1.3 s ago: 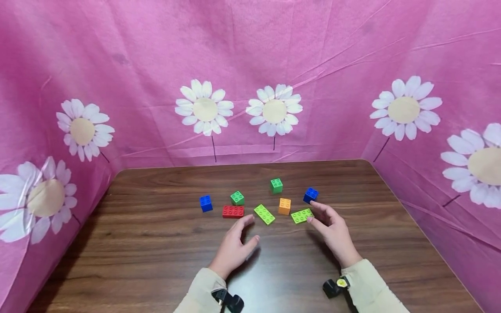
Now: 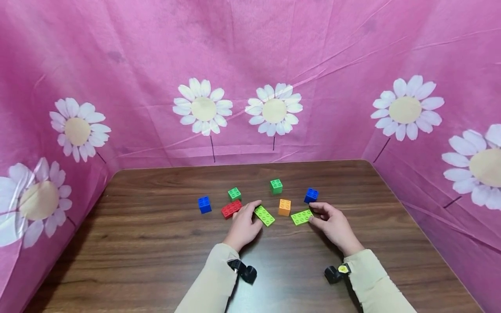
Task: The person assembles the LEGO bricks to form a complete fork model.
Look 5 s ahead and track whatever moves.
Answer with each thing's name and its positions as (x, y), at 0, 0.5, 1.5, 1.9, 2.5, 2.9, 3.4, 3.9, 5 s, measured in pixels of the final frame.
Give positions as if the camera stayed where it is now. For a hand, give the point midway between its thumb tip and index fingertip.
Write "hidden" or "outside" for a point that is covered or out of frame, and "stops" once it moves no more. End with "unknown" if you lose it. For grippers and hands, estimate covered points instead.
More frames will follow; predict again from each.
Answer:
lime green 2x4 LEGO plate: (265, 216) (265, 216) (266, 216) (262, 220) (258, 227) (258, 232) (258, 236) (257, 237) (256, 244)
lime green 2x4 LEGO plate: (302, 217) (302, 217) (302, 216) (301, 218) (297, 225) (293, 230) (282, 241) (282, 240) (279, 244)
left hand: (265, 213) (269, 214) (268, 217) (263, 222) (258, 229) (257, 235) (257, 239) (257, 240) (256, 249)
right hand: (315, 213) (314, 216) (314, 219) (313, 221) (310, 228) (304, 234) (292, 243) (293, 243) (289, 246)

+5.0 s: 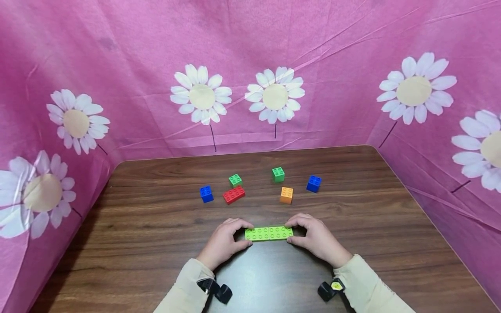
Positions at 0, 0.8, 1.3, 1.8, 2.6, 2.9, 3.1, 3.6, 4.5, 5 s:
right hand: (291, 235) (295, 227) (302, 215) (301, 206) (296, 195) (295, 193) (295, 194) (294, 196) (294, 195) (289, 198)

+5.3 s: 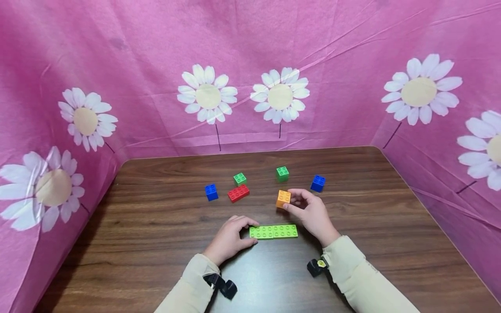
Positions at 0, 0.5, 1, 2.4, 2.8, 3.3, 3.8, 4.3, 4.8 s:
orange 2x2 LEGO brick: (283, 199) (279, 205) (278, 213) (276, 226) stops
left hand: (263, 236) (263, 236) (263, 236) (263, 236) (263, 236) (263, 236) (263, 235) (266, 232) (274, 227)
right hand: (292, 201) (288, 207) (287, 216) (282, 229) stops

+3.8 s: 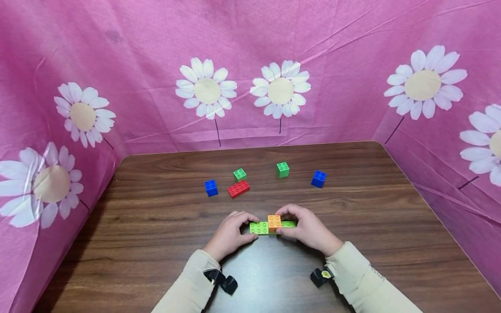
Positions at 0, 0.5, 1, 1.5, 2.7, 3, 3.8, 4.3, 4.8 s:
left hand: (263, 232) (266, 229) (274, 223) (276, 224) stops
right hand: (281, 226) (281, 226) (281, 226) (281, 226) (280, 228) (280, 227) (296, 205) (307, 196) (314, 190)

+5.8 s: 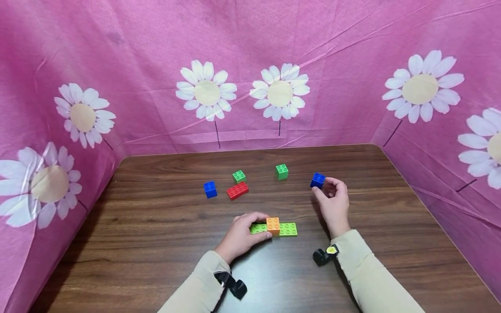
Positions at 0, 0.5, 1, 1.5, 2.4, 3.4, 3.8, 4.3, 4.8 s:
blue 2x2 LEGO brick: (318, 181) (318, 181) (319, 179) (319, 179) (319, 182) (314, 191) (311, 198) (307, 205) (300, 215)
right hand: (328, 185) (330, 177) (325, 175) (323, 177) (323, 179) (319, 189) (316, 196) (311, 203) (305, 215)

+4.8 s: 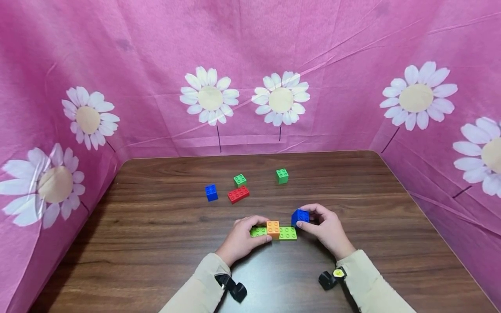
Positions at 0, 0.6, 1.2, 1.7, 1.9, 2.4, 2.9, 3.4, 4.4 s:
blue 2x2 LEGO brick: (301, 218) (293, 227) stops
left hand: (276, 232) (277, 232) (276, 232) (276, 231) (276, 232) (277, 233) (271, 228) (259, 218) (237, 201)
right hand: (305, 218) (296, 228) (294, 230) stops

